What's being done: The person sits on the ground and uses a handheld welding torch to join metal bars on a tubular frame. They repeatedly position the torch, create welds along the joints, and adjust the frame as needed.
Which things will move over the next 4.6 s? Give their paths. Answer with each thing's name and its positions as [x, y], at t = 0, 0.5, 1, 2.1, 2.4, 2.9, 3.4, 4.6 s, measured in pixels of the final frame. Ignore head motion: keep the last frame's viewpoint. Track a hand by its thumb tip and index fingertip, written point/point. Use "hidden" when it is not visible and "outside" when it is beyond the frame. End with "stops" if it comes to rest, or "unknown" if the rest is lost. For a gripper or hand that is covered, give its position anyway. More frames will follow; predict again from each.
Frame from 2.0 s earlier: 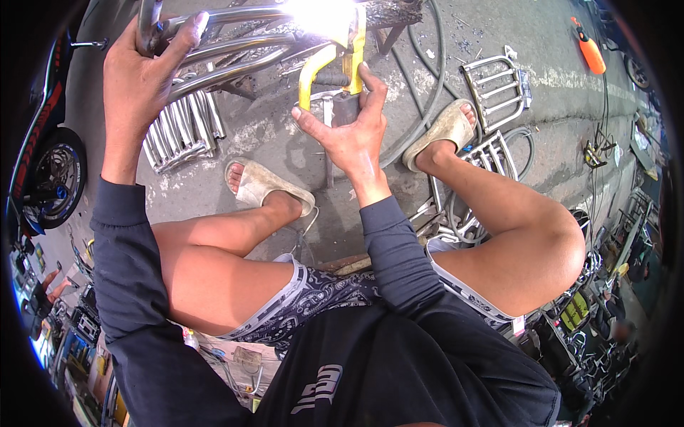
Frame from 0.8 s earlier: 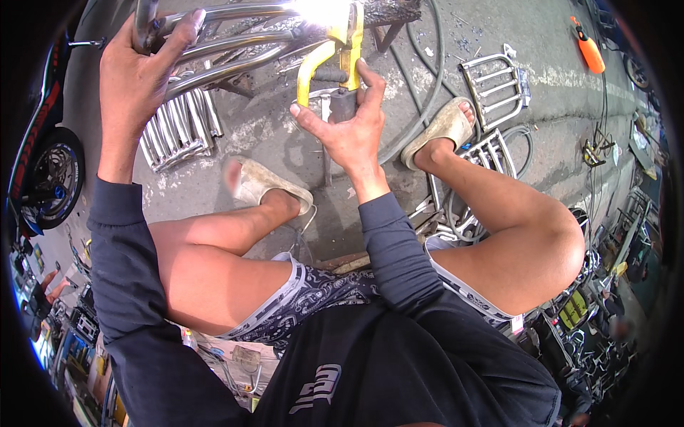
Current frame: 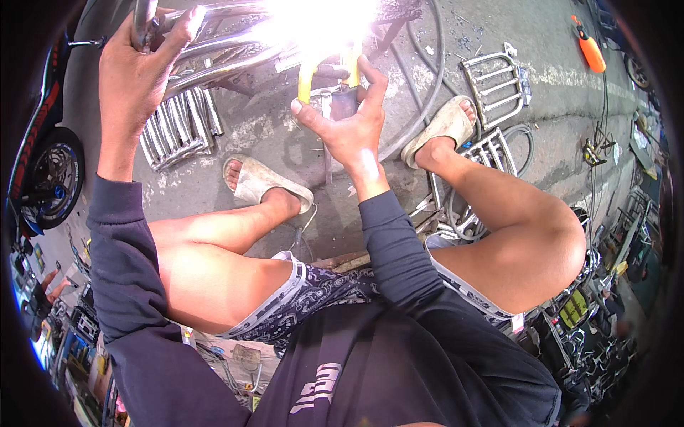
steel tubular rack frame: [227, 35] [235, 31] outside outside stops
yellow welding electrode holder: [336, 66] [392, 60] [479, 8] [648, 180] [648, 181] [646, 172] [559, 116] [466, 118]
left hand: [184, 24]/[171, 26] [195, 9]/[174, 18] outside/[185, 7] outside outside outside unknown
right hand: [293, 108]/[362, 59] [341, 85]/[404, 58] outside/[482, 6] [662, 211]/[636, 155] [656, 207]/[630, 167] [652, 205]/[629, 140] [540, 163]/[536, 81] [454, 183]/[437, 115]

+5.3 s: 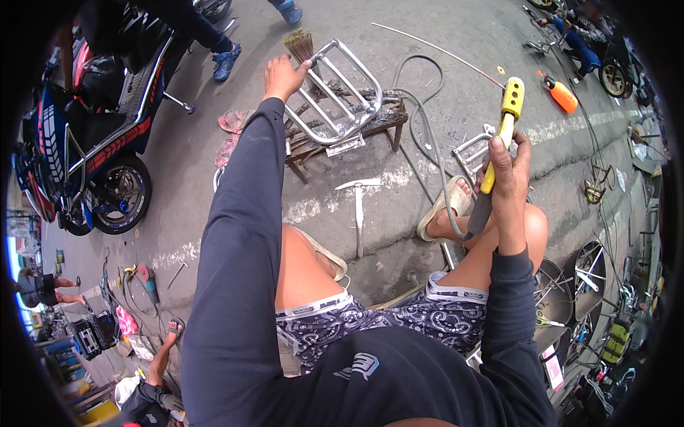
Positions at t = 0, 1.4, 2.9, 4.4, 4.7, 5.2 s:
steel tubular rack frame: [333, 92] [337, 103] [329, 108] [333, 120] stops
yellow welding electrode holder: [501, 139] [430, 124] [437, 125] [444, 182] stops
thin welding rod: [440, 48] [396, 99] [406, 100] [404, 127] [413, 127] [408, 124]
left hand: [312, 62]/[287, 59] [315, 108]/[299, 102] [311, 112]/[295, 103] [319, 132]/[305, 114] stops
right hand: [486, 136]/[499, 131] [408, 158]/[444, 107] [410, 160]/[453, 113] [415, 219]/[463, 167] [419, 214]/[467, 162] [414, 217]/[464, 164]

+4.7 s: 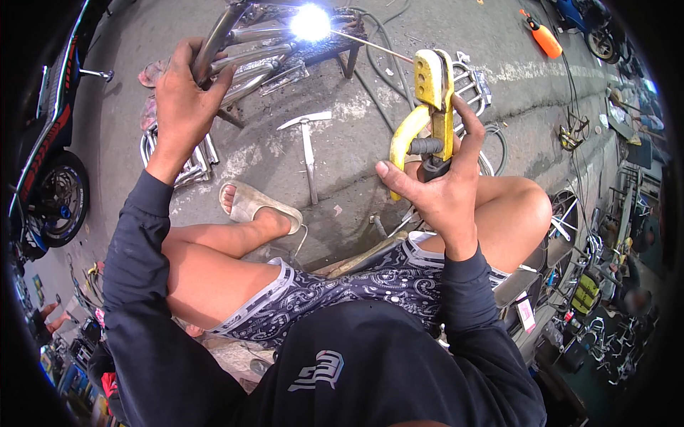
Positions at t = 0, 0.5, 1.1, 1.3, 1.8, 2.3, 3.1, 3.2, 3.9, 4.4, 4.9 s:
steel tubular rack frame: [256, 48] [257, 47] [253, 48] [255, 47] [250, 46] [246, 47] [245, 47] [245, 47] [243, 48] stops
yellow welding electrode holder: [429, 117] [423, 121] [414, 118] [413, 116] [418, 120] [413, 118] [413, 117] [413, 117] [408, 116] stops
thin welding rod: [372, 46] [363, 41] [359, 45] [360, 44] [358, 41] [359, 44] [355, 43] [355, 43] [360, 46] [355, 40] [356, 43]
left hand: [230, 66]/[211, 46] [228, 66]/[210, 47] [228, 67]/[210, 47] [227, 67]/[210, 48] [219, 63]/[201, 43] [219, 63]/[201, 43] [218, 61]/[199, 44] [218, 60]/[199, 45] [217, 61]/[199, 43] [215, 59]/[197, 42] [213, 57]/[195, 44]
right hand: [382, 168]/[454, 99] [374, 173]/[452, 103] [372, 168]/[443, 99] [369, 168]/[442, 96] [374, 170]/[448, 104] [371, 170]/[442, 101] [369, 172]/[443, 103] [368, 172]/[442, 103] [364, 172]/[436, 100] [365, 170]/[440, 101] [364, 166]/[437, 98]

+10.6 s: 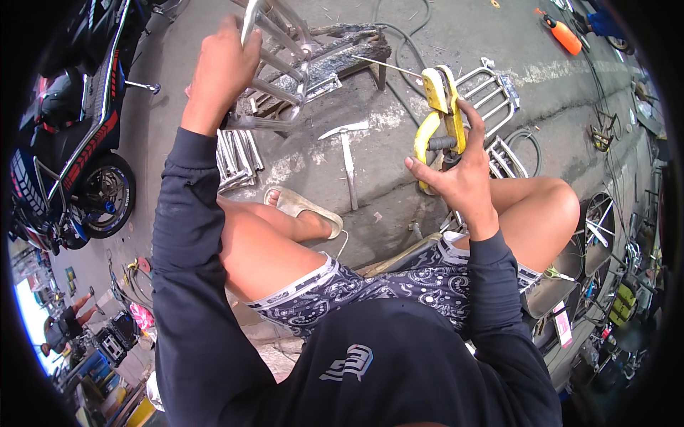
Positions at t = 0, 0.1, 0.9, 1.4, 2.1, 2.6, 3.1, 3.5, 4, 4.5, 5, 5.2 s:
steel tubular rack frame: [276, 59] [271, 63] [314, 54] [279, 76] [283, 78] [276, 45] [280, 59] [293, 60] [291, 71] [285, 76] [279, 78] [278, 78]
yellow welding electrode holder: [441, 123] [440, 123] [475, 110] [464, 123] [440, 131] [436, 129] [421, 131] [391, 130] [386, 131] stops
thin welding rod: [387, 65] [387, 65] [427, 49] [426, 63] [384, 75] [381, 71] [361, 77] [334, 87] stops
left hand: [262, 35]/[242, 16] [252, 36]/[230, 22] [288, 5]/outside [226, 50]/[222, 62] [236, 55]/[222, 56] [245, 30]/[227, 32] [267, 25]/[257, 21] [260, 41]/[253, 39] [261, 78]/[261, 56] [245, 82]/[244, 60] [234, 88]/[234, 67] [236, 86]/[236, 64]
right hand: [411, 162]/[459, 100] [412, 161]/[460, 99] [435, 136]/[494, 101] [427, 157]/[484, 108] [410, 178]/[458, 114] [408, 172]/[455, 110] [394, 178]/[439, 109] [369, 182]/[407, 110] [364, 182]/[403, 112] stops

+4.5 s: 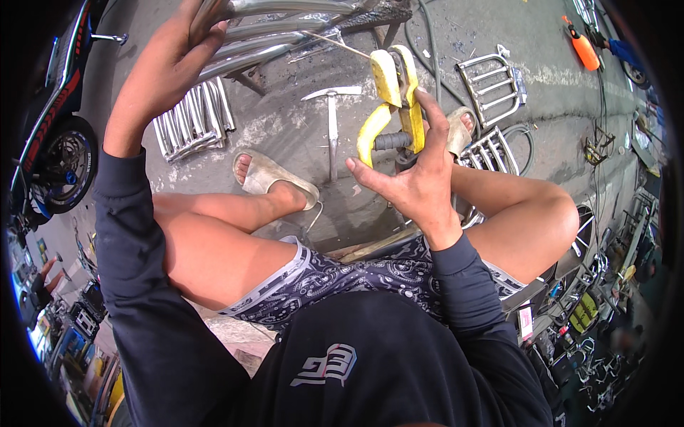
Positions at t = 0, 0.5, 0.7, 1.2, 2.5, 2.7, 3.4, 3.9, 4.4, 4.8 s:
steel tubular rack frame: [273, 25] [265, 27] [263, 26] [272, 26] [261, 26] [261, 27] [254, 28] [248, 25] [245, 25] [242, 26]
yellow welding electrode holder: [392, 109] [391, 109] [389, 109] [388, 109] [383, 105] [383, 106] [380, 102] stops
left hand: [218, 29]/[222, 1] [203, 37]/[209, 10] [206, 35]/[211, 6] [219, 25]/[220, 6] outside outside outside outside outside outside
right hand: [354, 164]/[420, 88] [354, 164]/[418, 89] [352, 166]/[417, 90] [350, 168]/[416, 90] [346, 162]/[411, 87] stops

